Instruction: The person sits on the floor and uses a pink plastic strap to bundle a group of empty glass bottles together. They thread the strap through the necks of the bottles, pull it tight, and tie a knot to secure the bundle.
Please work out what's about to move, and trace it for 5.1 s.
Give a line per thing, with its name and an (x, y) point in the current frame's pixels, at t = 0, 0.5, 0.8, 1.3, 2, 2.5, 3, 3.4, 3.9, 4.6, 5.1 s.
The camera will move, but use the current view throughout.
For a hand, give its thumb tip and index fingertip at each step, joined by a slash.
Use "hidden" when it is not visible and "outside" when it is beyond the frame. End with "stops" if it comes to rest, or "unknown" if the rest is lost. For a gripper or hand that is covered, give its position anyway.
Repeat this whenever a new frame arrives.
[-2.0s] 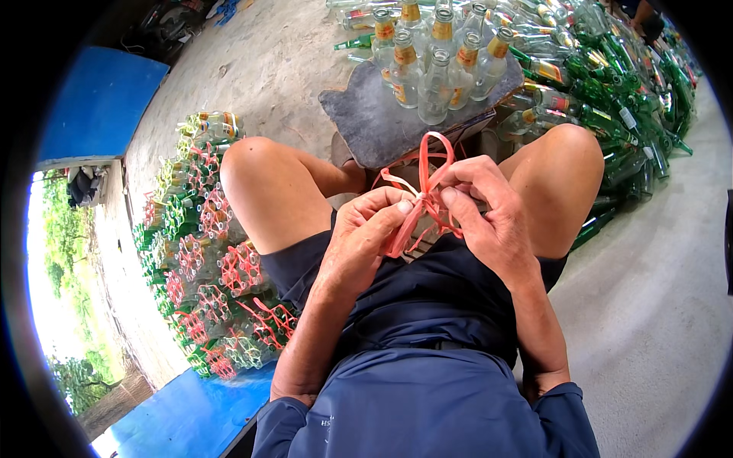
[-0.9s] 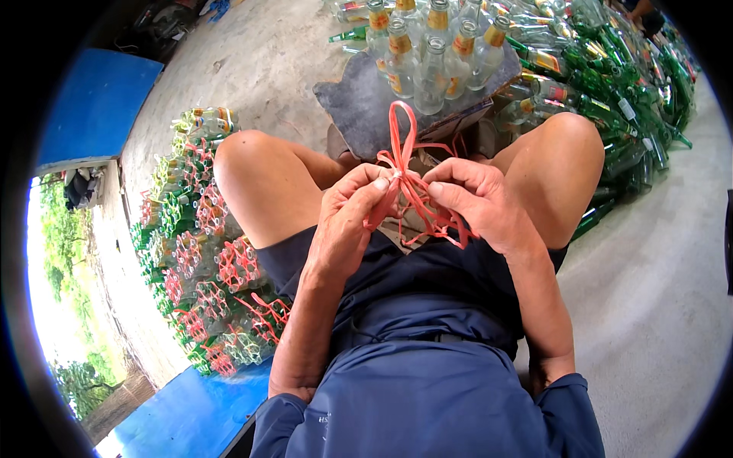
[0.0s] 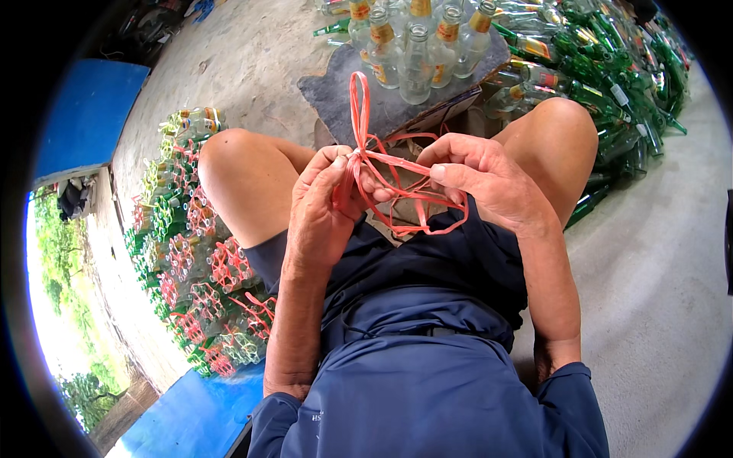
pink plastic strap: (369, 158) (361, 151) (366, 154) (367, 164) (373, 171) (370, 174) (385, 186) (386, 187) (387, 192) (401, 205) (397, 201)
left hand: (337, 159)/(355, 156) (324, 155)/(344, 157) (332, 160)/(353, 159) (377, 174)/(373, 162) (372, 176)/(377, 178) (367, 174)/(377, 159) (385, 187)/(384, 177) (377, 191)/(373, 182) (373, 200)/(373, 192) (391, 215)/(397, 204) (368, 214)/(373, 211)
right hand: (436, 169)/(420, 165) (448, 164)/(433, 164) (453, 161)/(442, 167) (444, 189)/(439, 196) (447, 202)/(444, 207) (443, 205)/(440, 210) (455, 192)/(452, 199) (487, 171)/(486, 180) (558, 155)/(553, 163) (562, 150)/(556, 159) (608, 145)/(599, 144)

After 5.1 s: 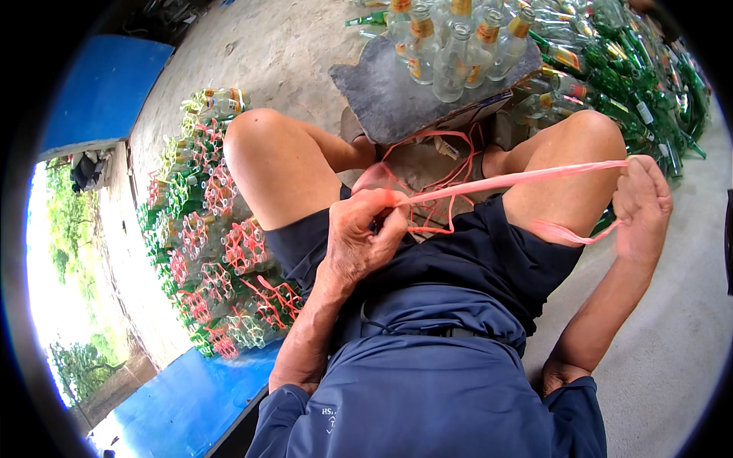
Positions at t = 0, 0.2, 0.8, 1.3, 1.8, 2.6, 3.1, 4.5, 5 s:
pink plastic strap: (429, 196) (429, 193) (431, 202) (432, 185) (453, 168) (445, 177) (430, 179) (462, 165) (480, 139)
left hand: (398, 207)/(404, 203) (396, 211)/(403, 201) (405, 214)/(410, 210) (397, 195)/(409, 191) (376, 185)/(383, 175) (367, 167)/(372, 155) (341, 163)/(353, 153) (287, 153)/(337, 110) (199, 98)/(242, 53)
right hand: (636, 162)/(628, 160) (649, 168)/(639, 167) (652, 164)/(644, 162) (673, 179)/(663, 172) (702, 200)/(695, 190) (725, 243)/(722, 235) (728, 248)/(725, 236) (504, 167)/(495, 147) (496, 161)/(501, 161)

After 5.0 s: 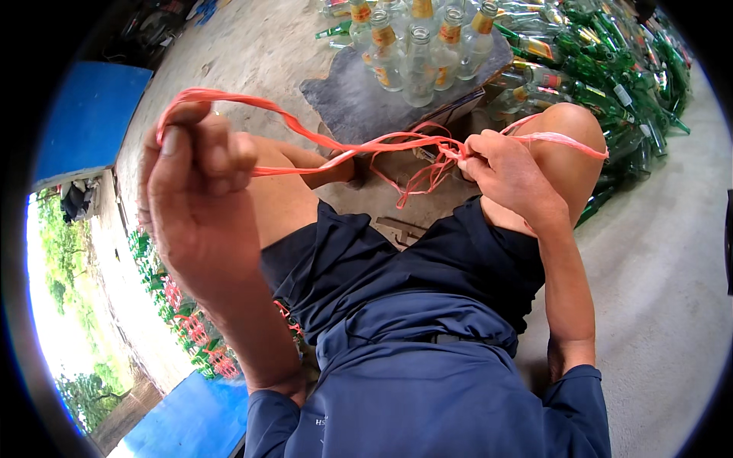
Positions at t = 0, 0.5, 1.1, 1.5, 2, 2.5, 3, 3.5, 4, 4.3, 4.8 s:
pink plastic strap: (441, 145) (449, 144) (469, 136) (484, 138) (478, 179) (470, 179) (466, 184) (473, 163) (448, 144) (445, 147) (445, 184)
left hand: (160, 146)/(191, 99) (146, 132)/(170, 91) (207, 124)/(227, 104) (303, 135)/(302, 115) (483, 187)/(488, 136) (484, 183)/(480, 154) (466, 193)/(465, 183) (451, 198)/(453, 193) (439, 175)/(447, 184) (395, 155)/(413, 165) (376, 142)/(403, 148)
right hand: (468, 163)/(473, 162) (481, 164)/(486, 160) (539, 111)/(524, 121) (541, 120)/(526, 131) (499, 164)/(488, 178) (496, 163)/(489, 181) (482, 141)/(467, 153) (501, 179)/(500, 155) (435, 220)/(438, 195) (486, 202)/(475, 210) (501, 223)/(499, 231)

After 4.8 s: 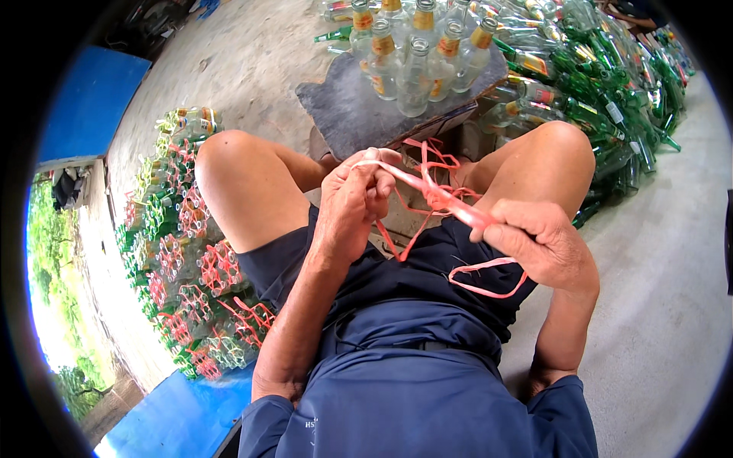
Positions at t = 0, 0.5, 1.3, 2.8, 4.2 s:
pink plastic strap: (435, 196) (412, 240) (460, 161) (455, 106) (401, 249)
left hand: (370, 151)/(395, 158) (332, 141)/(355, 142) (378, 170)/(385, 168) (419, 151)/(413, 112) (284, 183)/(300, 171)
right hand: (488, 235)/(485, 243) (485, 297)/(486, 296) (694, 210)/(678, 190) (549, 160)/(520, 171) (448, 177)/(451, 187)

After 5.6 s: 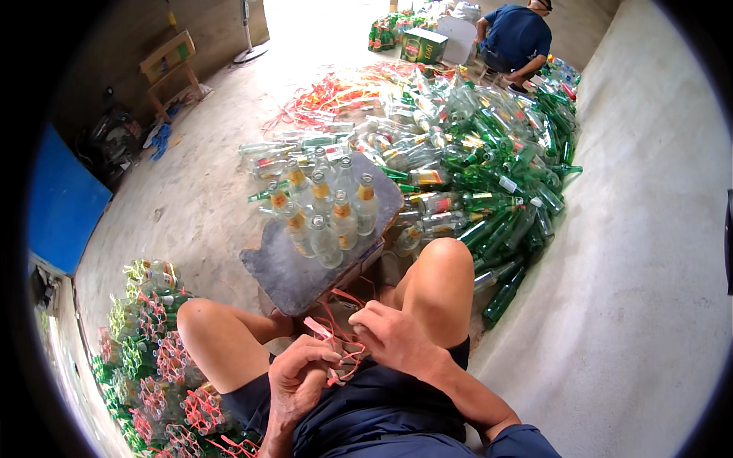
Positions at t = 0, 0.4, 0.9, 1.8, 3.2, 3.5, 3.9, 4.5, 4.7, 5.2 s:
pink plastic strap: (338, 341) (337, 338) (334, 323) (357, 336) (381, 259) (376, 258) (378, 261) (302, 298) stops
left hand: (320, 368)/(336, 361) (330, 369)/(349, 369) (336, 373)/(353, 372) (341, 348)/(343, 344) (369, 267)/(369, 266) (360, 265)/(361, 267) (353, 267)/(355, 266) (358, 278)/(357, 275) (358, 284)/(357, 279) (362, 293)/(362, 288)
right hand: (362, 327)/(358, 319) (370, 328)/(361, 317) (350, 354)/(343, 352) (383, 329)/(386, 326) (421, 239)/(421, 238) (421, 235)/(420, 236) (423, 240)/(423, 239) (418, 232)/(420, 236) (414, 232)/(417, 234) (410, 233)/(411, 234)

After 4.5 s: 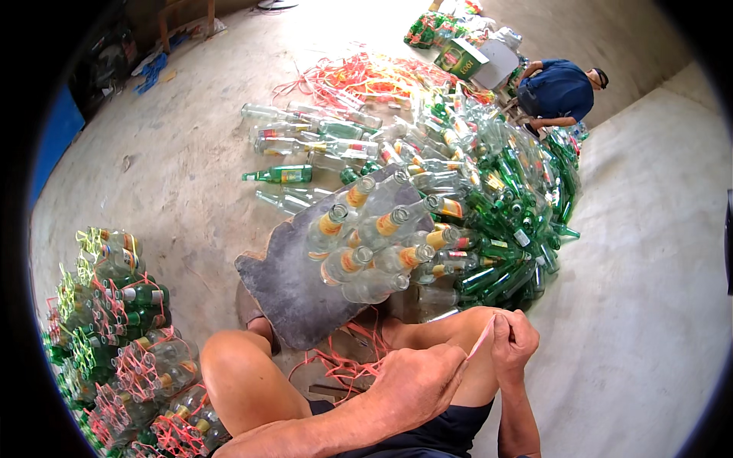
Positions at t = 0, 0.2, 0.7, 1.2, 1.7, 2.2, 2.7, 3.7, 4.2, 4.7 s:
pink plastic strap: (360, 366) (356, 367) (358, 369) (459, 352) (436, 364) (431, 367) stops
left hand: (461, 370)/(458, 364) (459, 373)/(456, 367) (458, 382)/(457, 375) (449, 368)/(449, 362) (437, 356)/(435, 350) (427, 344)/(425, 343) (431, 346)/(427, 342) (436, 347)/(431, 344) (437, 343)/(432, 339) (438, 342)/(432, 338)

